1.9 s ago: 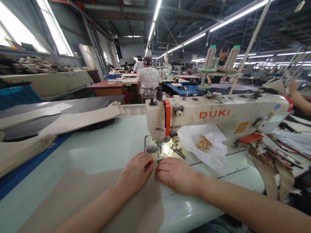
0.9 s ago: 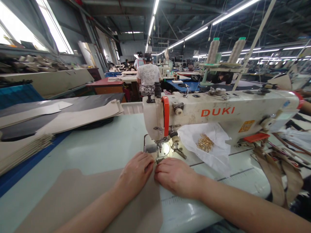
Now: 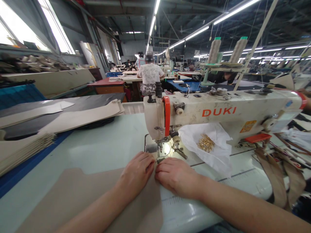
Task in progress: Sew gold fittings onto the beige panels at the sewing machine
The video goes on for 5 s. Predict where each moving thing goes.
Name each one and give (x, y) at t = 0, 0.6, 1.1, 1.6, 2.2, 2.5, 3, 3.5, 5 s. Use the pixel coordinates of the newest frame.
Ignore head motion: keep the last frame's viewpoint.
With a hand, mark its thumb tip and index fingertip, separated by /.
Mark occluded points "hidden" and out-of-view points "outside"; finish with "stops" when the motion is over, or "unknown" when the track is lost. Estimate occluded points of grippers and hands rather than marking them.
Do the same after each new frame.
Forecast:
beige panel: (96, 206) (89, 215) (86, 220) (89, 218) (115, 178) (117, 173) (117, 170) (119, 173) (114, 177)
left hand: (154, 160)/(155, 167) (153, 164)/(156, 167) (151, 167)/(158, 165) (152, 166)/(159, 165) (158, 153)/(163, 152) stops
right hand: (157, 180)/(159, 182) (157, 175)/(157, 175) (156, 174)/(158, 174) (157, 174)/(159, 173) (163, 160)/(163, 161) (163, 160)/(162, 159) (162, 160)/(163, 159) (163, 160)/(163, 159) (162, 164)/(161, 163)

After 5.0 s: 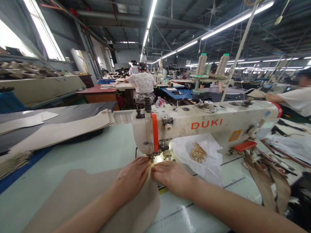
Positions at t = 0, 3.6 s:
beige panel: (97, 205) (80, 128)
left hand: (150, 168)/(154, 166) outside/(133, 211)
right hand: (154, 180)/(153, 179) (153, 191)/(152, 194)

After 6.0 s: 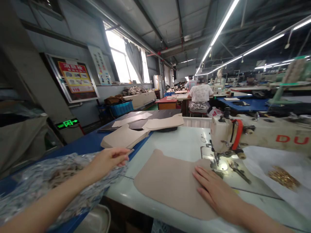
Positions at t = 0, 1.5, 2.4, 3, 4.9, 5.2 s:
beige panel: (174, 183) (188, 160) (174, 168) (178, 167) stops
small beige fabric strip: (129, 153) hidden (211, 164) (208, 164) (209, 163) (210, 165)
left hand: (130, 156)/(131, 155) (213, 170)/(211, 170) (212, 166)/(212, 169) (212, 165)/(209, 167) (211, 164)/(206, 165) (213, 166)/(207, 163)
right hand: (197, 189)/(192, 173) (268, 168)/(267, 171) (219, 168)/(215, 166) (214, 166)/(211, 163) (211, 165)/(214, 167) (214, 167)/(216, 169)

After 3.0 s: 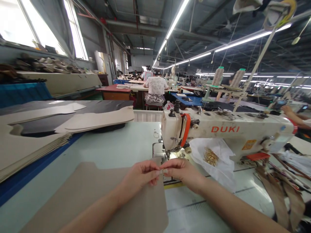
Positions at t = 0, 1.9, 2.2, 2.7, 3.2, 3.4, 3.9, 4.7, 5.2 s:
beige panel: (104, 201) (104, 201) (104, 201) (104, 201) (104, 201) (104, 201) (104, 207) (107, 214) (106, 212)
left hand: (162, 172)/(159, 174) (161, 171)/(156, 173) (163, 173)/(157, 170) (157, 175)/(157, 176) (159, 173)/(160, 177) (158, 173)/(160, 177) (152, 170)/(157, 160) (160, 171)/(162, 176) (160, 171)/(162, 177)
right hand: (163, 174)/(161, 169) (162, 171)/(165, 172) (164, 173)/(166, 175) (163, 175)/(163, 175) (164, 173)/(161, 176) (165, 173)/(161, 175) (169, 175)/(167, 177) (163, 172)/(165, 173) (170, 169)/(167, 173)

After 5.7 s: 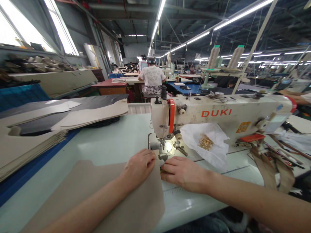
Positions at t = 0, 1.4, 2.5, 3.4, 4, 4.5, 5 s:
beige panel: (101, 197) (109, 187) (105, 194) (115, 186) (110, 188) (105, 196) (123, 177)
left hand: (153, 159)/(156, 163) (157, 158)/(158, 163) (155, 160)/(160, 162) (156, 157)/(157, 161) (156, 157)/(158, 162) (156, 160)/(160, 160) (162, 152)/(167, 153)
right hand: (166, 181)/(162, 179) (158, 177)/(159, 178) (158, 170)/(158, 171) (159, 171)/(161, 172) (158, 170)/(160, 171) (159, 170)/(160, 169) (169, 158)/(169, 159)

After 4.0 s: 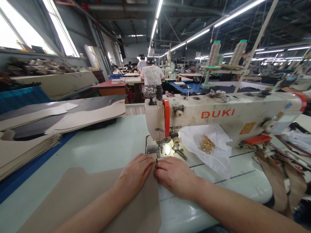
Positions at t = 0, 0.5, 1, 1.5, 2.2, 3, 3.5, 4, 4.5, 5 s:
beige panel: (96, 205) (94, 210) (111, 193) (113, 190) (112, 190) (115, 179) (112, 183) (110, 186) (111, 185) (113, 181)
left hand: (153, 163)/(155, 167) (153, 166)/(158, 166) (160, 156)/(165, 157) (160, 156)/(165, 156) (161, 157)/(166, 158) (160, 152)/(165, 152) (160, 152)/(164, 153) (159, 157)/(163, 155) (159, 156)/(162, 153) (160, 154)/(162, 151)
right hand: (156, 177)/(157, 177) (156, 176)/(157, 175) (167, 163)/(168, 163) (173, 175)/(170, 173) (163, 165)/(165, 166) (164, 160)/(164, 162) (163, 161)/(163, 161) (163, 166)/(165, 165) (163, 165)/(165, 165) (163, 163)/(165, 162)

